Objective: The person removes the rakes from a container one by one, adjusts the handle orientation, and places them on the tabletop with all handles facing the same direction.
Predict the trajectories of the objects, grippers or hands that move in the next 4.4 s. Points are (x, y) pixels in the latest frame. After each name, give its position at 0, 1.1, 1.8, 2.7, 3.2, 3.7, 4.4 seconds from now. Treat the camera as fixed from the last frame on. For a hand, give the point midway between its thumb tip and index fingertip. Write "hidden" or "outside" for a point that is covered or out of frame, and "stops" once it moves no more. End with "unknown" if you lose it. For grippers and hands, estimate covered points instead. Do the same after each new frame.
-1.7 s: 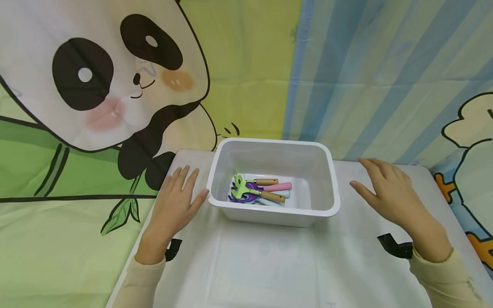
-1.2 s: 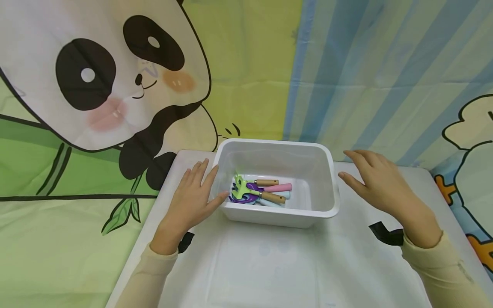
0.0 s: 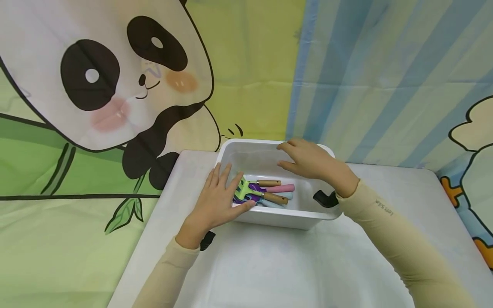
green rake with wooden handle: (260, 193) (260, 193) (260, 193) (262, 193) (265, 186) (278, 173) (307, 160)
right hand: (277, 158) (262, 192) (262, 198) (263, 197) (266, 190) (279, 175) (308, 165)

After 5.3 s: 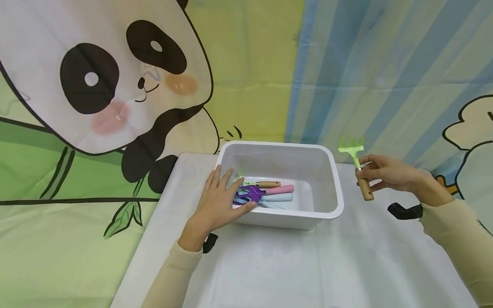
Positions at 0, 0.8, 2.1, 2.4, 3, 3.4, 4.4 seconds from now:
green rake with wooden handle: (358, 168) (350, 187) (346, 182) stops
right hand: (357, 169) (348, 190) (350, 160) (335, 154) (287, 155) (268, 163) (268, 183)

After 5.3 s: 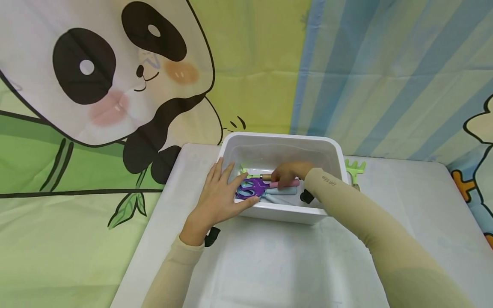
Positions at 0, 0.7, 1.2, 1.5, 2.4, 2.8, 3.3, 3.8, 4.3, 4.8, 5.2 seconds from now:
purple rake with pink handle: (269, 185) (270, 182) (274, 179) (276, 177) (292, 169) (306, 162) (340, 160) (377, 164) (389, 175) (385, 188) (382, 195)
right hand: (276, 189) (279, 185) (281, 183) (284, 181) (302, 174) (316, 168) (350, 169) (384, 173) (392, 185) (388, 197) (384, 205)

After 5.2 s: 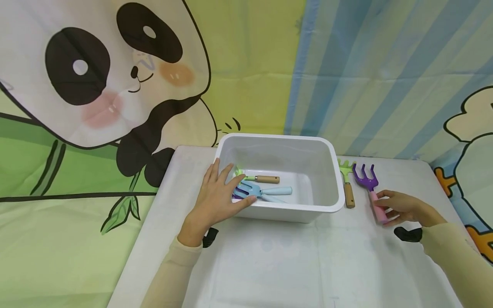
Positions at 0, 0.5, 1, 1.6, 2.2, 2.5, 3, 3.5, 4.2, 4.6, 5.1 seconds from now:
right hand: (374, 201) (376, 203) (378, 201) (380, 179) (343, 153) (314, 149) (276, 157) (265, 170) (267, 196) (266, 199) (265, 203)

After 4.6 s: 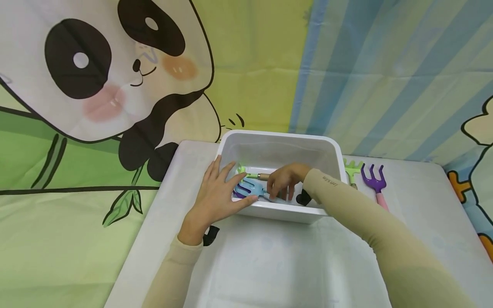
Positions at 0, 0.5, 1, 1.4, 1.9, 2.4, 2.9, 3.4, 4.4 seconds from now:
light blue rake: (266, 194) (266, 195) (266, 194) (268, 190) (271, 182) (281, 176) (291, 164) (319, 160) (392, 179)
right hand: (268, 199) (267, 203) (268, 199) (270, 194) (273, 188) (281, 180) (293, 169) (322, 165) (391, 180)

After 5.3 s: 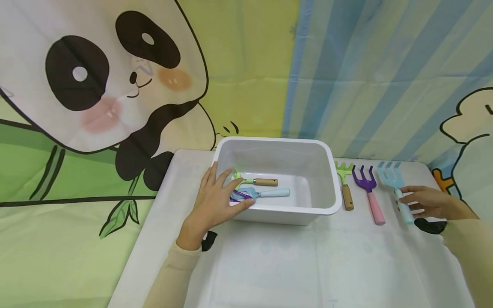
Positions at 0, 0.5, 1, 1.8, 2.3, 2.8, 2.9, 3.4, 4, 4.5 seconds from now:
light blue rake: (398, 191) (392, 191) (383, 189) stops
right hand: (400, 198) (398, 198) (403, 192) (367, 153) (322, 148) (277, 158) (272, 161) (260, 185) (264, 207) (262, 213)

